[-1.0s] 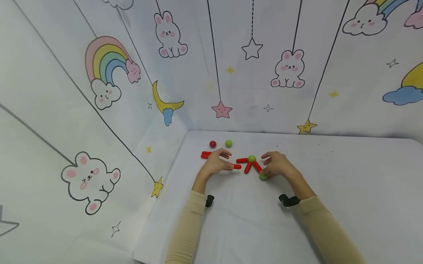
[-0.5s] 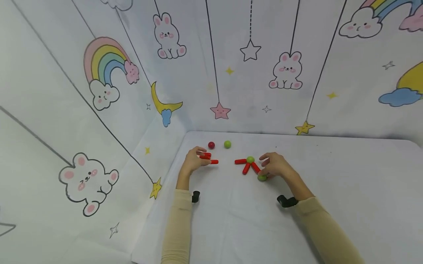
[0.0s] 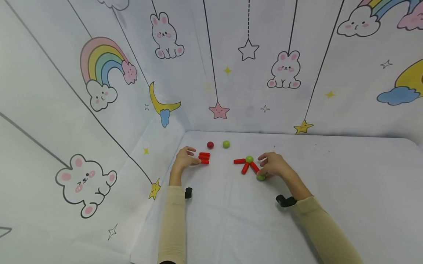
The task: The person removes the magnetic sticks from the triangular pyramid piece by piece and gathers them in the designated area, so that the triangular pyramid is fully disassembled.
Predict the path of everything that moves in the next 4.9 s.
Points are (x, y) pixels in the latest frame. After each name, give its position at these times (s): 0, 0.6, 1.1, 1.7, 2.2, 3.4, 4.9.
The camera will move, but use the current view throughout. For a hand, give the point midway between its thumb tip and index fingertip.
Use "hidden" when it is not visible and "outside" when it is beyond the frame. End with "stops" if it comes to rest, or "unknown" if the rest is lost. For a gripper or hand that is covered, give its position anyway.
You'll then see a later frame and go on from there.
green magnetic ball: (261, 177) (260, 177) (261, 177) (260, 177) (259, 177) (261, 180) (243, 171)
green magnetic ball: (249, 159) (249, 159) (249, 159) (249, 159) (249, 159) (253, 161) (263, 176)
left hand: (199, 156) (198, 158) (201, 158) (200, 157) (205, 154) (222, 156) (242, 164)

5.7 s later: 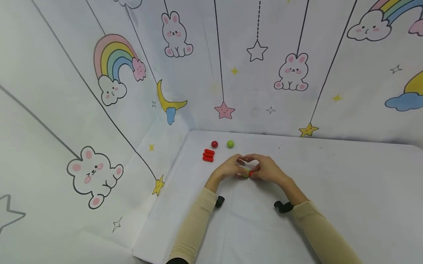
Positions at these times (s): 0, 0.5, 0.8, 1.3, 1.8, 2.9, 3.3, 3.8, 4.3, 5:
green magnetic ball: (245, 175) (242, 174) (238, 166) (231, 156) (232, 150) (246, 144) stops
left hand: (248, 167) (247, 167) (241, 160) (234, 151) (234, 146) (248, 139) (247, 139) (247, 140) (247, 141) (250, 166)
right hand: (249, 168) (247, 168) (249, 168) (249, 169) (249, 171) (257, 170) (261, 170) (262, 170) (263, 169) (259, 168)

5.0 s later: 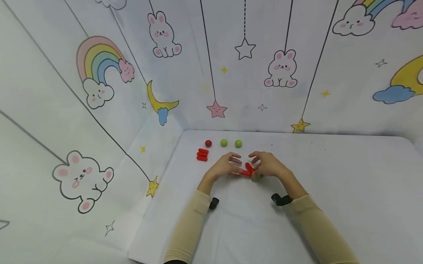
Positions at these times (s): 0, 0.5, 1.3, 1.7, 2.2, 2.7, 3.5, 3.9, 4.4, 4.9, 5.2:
red magnetic stick: (246, 173) (244, 173) (237, 171) (223, 161) (210, 160) (204, 161) (201, 162) stops
red magnetic stick: (250, 168) (247, 168) (244, 168) (244, 169) (244, 169) (244, 169) (242, 171) stops
left hand: (243, 164) (244, 165) (236, 164) (221, 155) (205, 153) (199, 155) (195, 155) (202, 150) (236, 162) (240, 168) (239, 166)

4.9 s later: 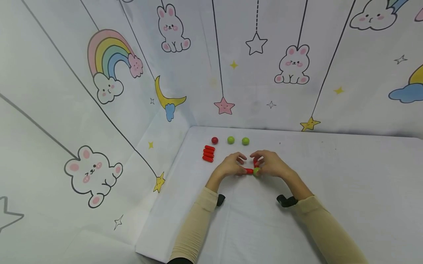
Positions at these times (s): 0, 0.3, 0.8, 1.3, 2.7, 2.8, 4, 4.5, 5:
red magnetic stick: (249, 172) (248, 171) (249, 172) (250, 171) (217, 160) (214, 160) (208, 162) stops
left hand: (248, 166) (247, 165) (247, 165) (246, 163) (211, 153) (209, 153) (202, 156) (202, 150) (219, 150)

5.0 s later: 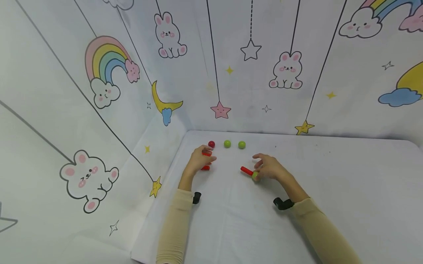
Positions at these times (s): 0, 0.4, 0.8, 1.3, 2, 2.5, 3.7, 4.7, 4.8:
red magnetic stick: (247, 171) (246, 172) (246, 172) (247, 173) (247, 174) (247, 173) (216, 165) (204, 170) (203, 170)
left hand: (215, 154) (227, 160) (238, 163) (245, 166) (246, 166) (244, 165) (213, 158) (200, 162) (199, 162)

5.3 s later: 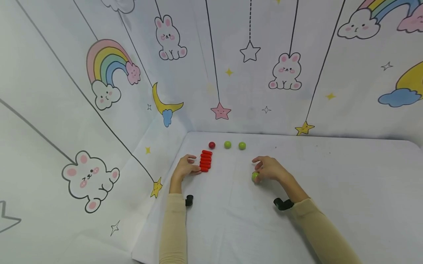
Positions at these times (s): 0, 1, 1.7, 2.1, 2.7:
green magnetic ball: (255, 176) (254, 175) (254, 157) (255, 149) (252, 146)
right hand: (256, 172) (253, 170) (255, 153) (255, 146) (252, 142)

